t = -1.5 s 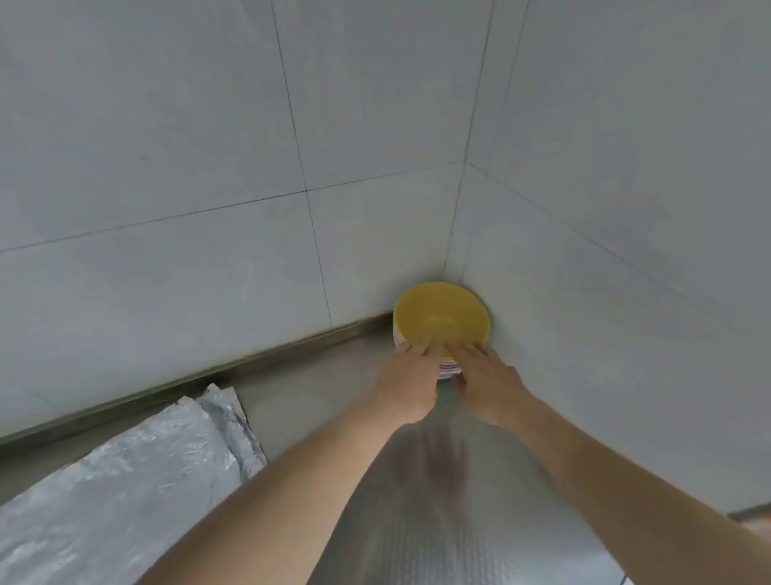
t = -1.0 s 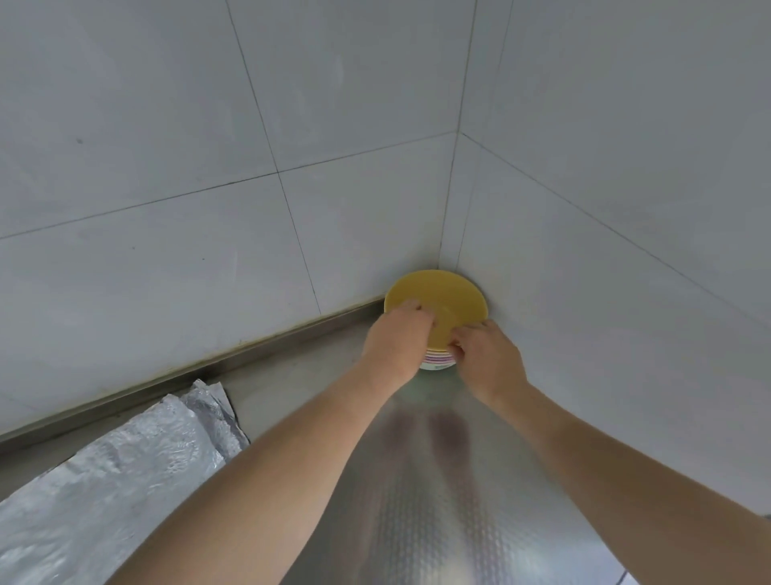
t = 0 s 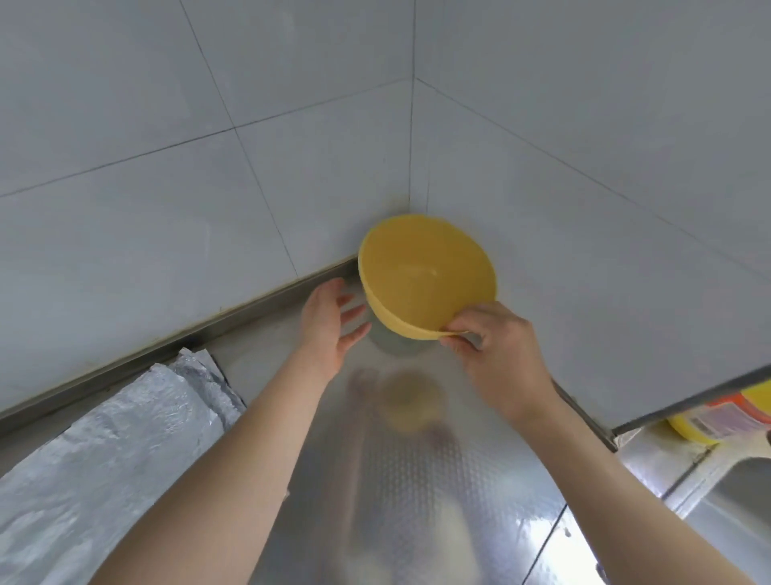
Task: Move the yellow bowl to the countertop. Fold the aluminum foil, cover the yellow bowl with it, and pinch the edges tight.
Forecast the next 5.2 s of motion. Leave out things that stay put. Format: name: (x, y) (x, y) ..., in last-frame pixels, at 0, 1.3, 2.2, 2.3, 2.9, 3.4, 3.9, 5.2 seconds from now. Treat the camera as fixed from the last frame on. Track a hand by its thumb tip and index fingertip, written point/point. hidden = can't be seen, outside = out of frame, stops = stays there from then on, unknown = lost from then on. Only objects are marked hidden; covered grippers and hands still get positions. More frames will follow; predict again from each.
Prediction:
yellow plastic bowl: (425, 277) (398, 465) stops
crinkled aluminum foil sheet: (102, 470) (102, 470) (187, 467) (190, 476) (218, 499) (227, 475) (206, 453) (210, 362)
left hand: (339, 282)/(350, 281) (280, 556)/(307, 512) outside/(114, 563) (76, 569)/(88, 514) (64, 479)/(57, 450) (62, 425)/(58, 400) outside/(134, 553) outside
right hand: (445, 338)/(446, 338) (445, 519)/(451, 462) (182, 536)/(235, 539) (168, 531)/(236, 528) (181, 532)/(258, 512) (208, 527)/(205, 531) (192, 535)/(223, 504) (121, 494)/(148, 484)

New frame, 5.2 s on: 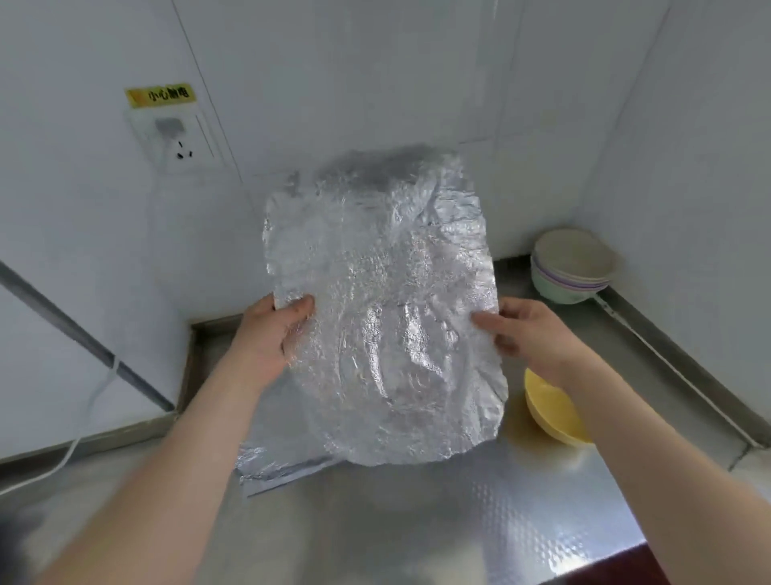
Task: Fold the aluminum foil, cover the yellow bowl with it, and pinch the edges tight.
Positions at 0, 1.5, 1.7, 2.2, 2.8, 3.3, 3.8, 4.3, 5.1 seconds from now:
crinkled aluminum foil sheet: (388, 314) (398, 433) (402, 402) (432, 384) (417, 469) (420, 520) (422, 524) (422, 501) (415, 476)
left hand: (315, 304)/(314, 297) (354, 474)/(367, 437) (314, 460)/(344, 457) (315, 395)/(282, 344) (299, 506)/(340, 491) (317, 549)/(362, 533) (339, 543)/(365, 541) (349, 525)/(350, 522) (339, 489)/(338, 515)
right hand: (469, 318)/(471, 323) (434, 400)/(444, 355) (449, 400)/(489, 334) (526, 366)/(535, 389) (492, 425)/(501, 448) (474, 488)/(472, 434) (513, 545)/(483, 531) (492, 505)/(518, 514) (489, 448)/(497, 460)

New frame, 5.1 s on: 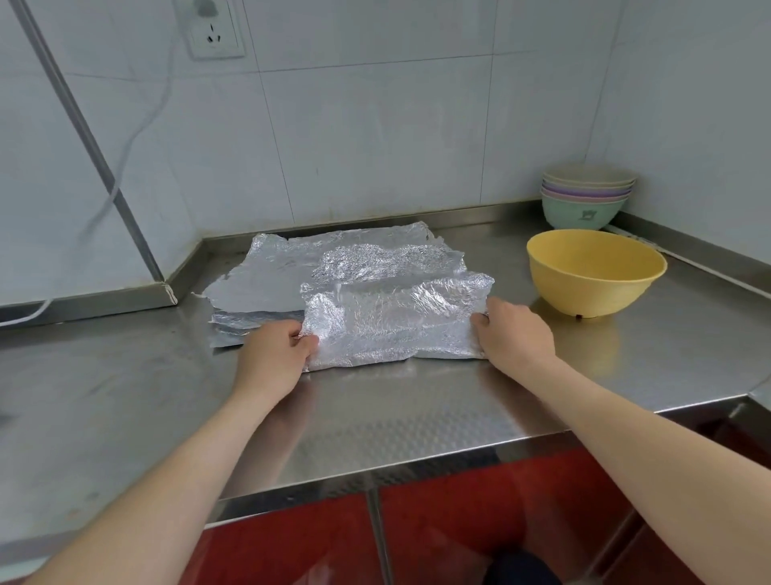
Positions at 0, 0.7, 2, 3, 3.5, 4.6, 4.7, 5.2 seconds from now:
crinkled aluminum foil sheet: (393, 308) (396, 307) (336, 218) (384, 300) (382, 300) (441, 303) (444, 302) (446, 310)
left hand: (310, 337)/(303, 358) (305, 324)/(295, 347) (322, 303)/(325, 300) (343, 367)/(319, 290) (258, 335)/(237, 273) (368, 328)/(357, 333) (370, 326)/(358, 330) (371, 323)/(349, 297)
right hand: (486, 311)/(496, 324) (483, 308)/(498, 320) (376, 321)/(360, 251) (352, 356)/(335, 333) (419, 355)/(393, 353) (507, 331)/(533, 347) (511, 328)/(536, 342) (519, 326)/(541, 298)

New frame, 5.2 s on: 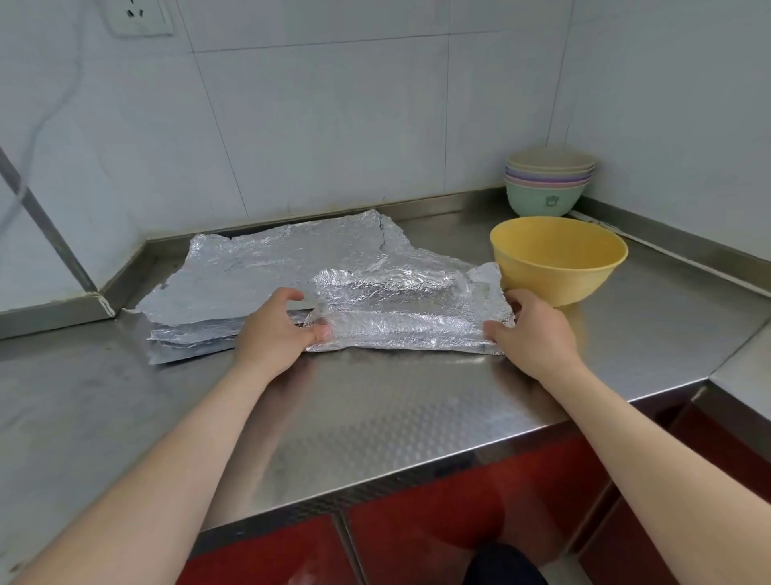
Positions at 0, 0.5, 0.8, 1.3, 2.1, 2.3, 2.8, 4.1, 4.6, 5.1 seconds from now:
crinkled aluminum foil sheet: (410, 306) (409, 307) (406, 307) (406, 307) (408, 301) (394, 272) (391, 236) (477, 155) (535, 197) (514, 249)
left hand: (330, 325)/(305, 298) (337, 328)/(327, 312) (322, 318)/(315, 305) (406, 354)/(408, 321) (340, 331)/(370, 322) (311, 287)/(337, 276) (288, 251)/(315, 235) (441, 205)/(445, 199) (447, 235)/(455, 206) (443, 295)/(449, 290)
right hand: (485, 319)/(506, 289) (498, 324)/(503, 284) (489, 328)/(500, 285) (487, 322)/(502, 267) (453, 350)/(447, 336) (480, 298)/(492, 317) (476, 214)/(470, 209) (579, 188)/(564, 216) (604, 259)/(619, 243) (615, 274)/(600, 244)

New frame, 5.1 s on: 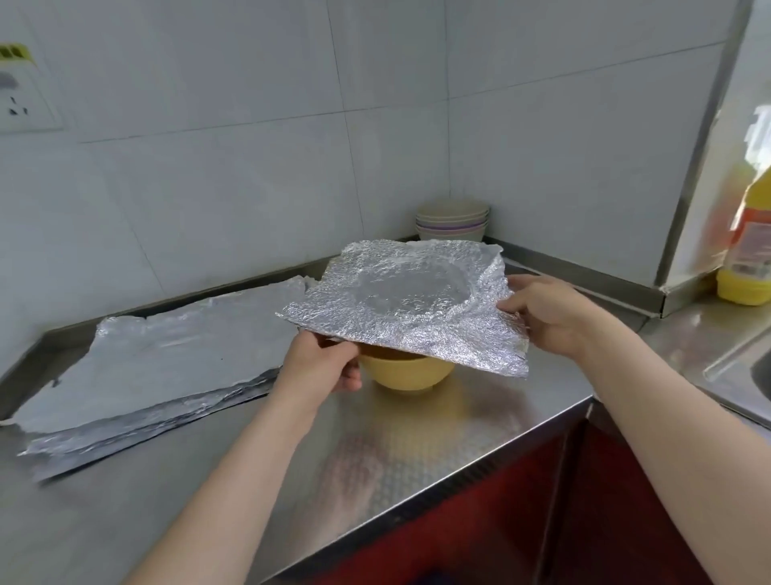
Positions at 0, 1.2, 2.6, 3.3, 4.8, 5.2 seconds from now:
crinkled aluminum foil sheet: (412, 302) (405, 299) (385, 317) (379, 315) (392, 327) (391, 329)
left hand: (352, 355)/(358, 349) (317, 312)/(297, 274) (321, 347)/(325, 311) (379, 350)/(386, 335) (396, 359)/(401, 350) (400, 363)/(406, 352)
right hand: (501, 313)/(487, 287) (481, 293)/(497, 276) (383, 353)/(382, 310) (393, 347)/(393, 306) (462, 311)/(483, 282) (459, 320)/(479, 285)

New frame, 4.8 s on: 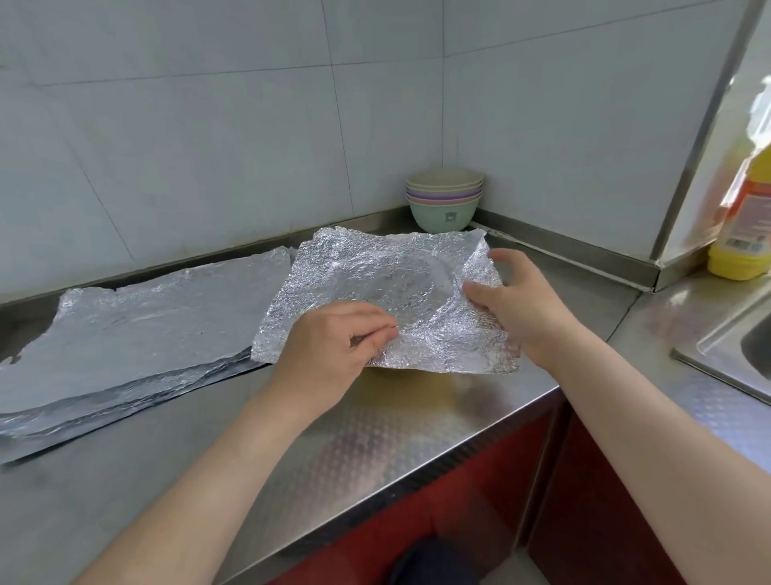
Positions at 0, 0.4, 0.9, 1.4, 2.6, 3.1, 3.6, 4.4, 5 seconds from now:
crinkled aluminum foil sheet: (388, 299) (387, 301) (389, 295) (387, 299) (331, 335) (331, 345) (328, 343) (327, 352) (326, 352)
left hand: (393, 333)/(398, 323) (397, 337)/(403, 324) (403, 333)/(407, 323) (414, 335)/(417, 330) (391, 357)/(389, 345) (356, 381)/(361, 372) (350, 383)/(343, 371) (216, 371)/(210, 350) (361, 390)/(360, 373)
right hand: (461, 282)/(483, 253) (458, 292)/(478, 256) (461, 291)/(501, 244) (426, 330)/(427, 331) (400, 359)/(394, 356) (363, 378)/(362, 376) (372, 372)/(371, 376) (378, 368)/(377, 376) (390, 372)/(382, 372)

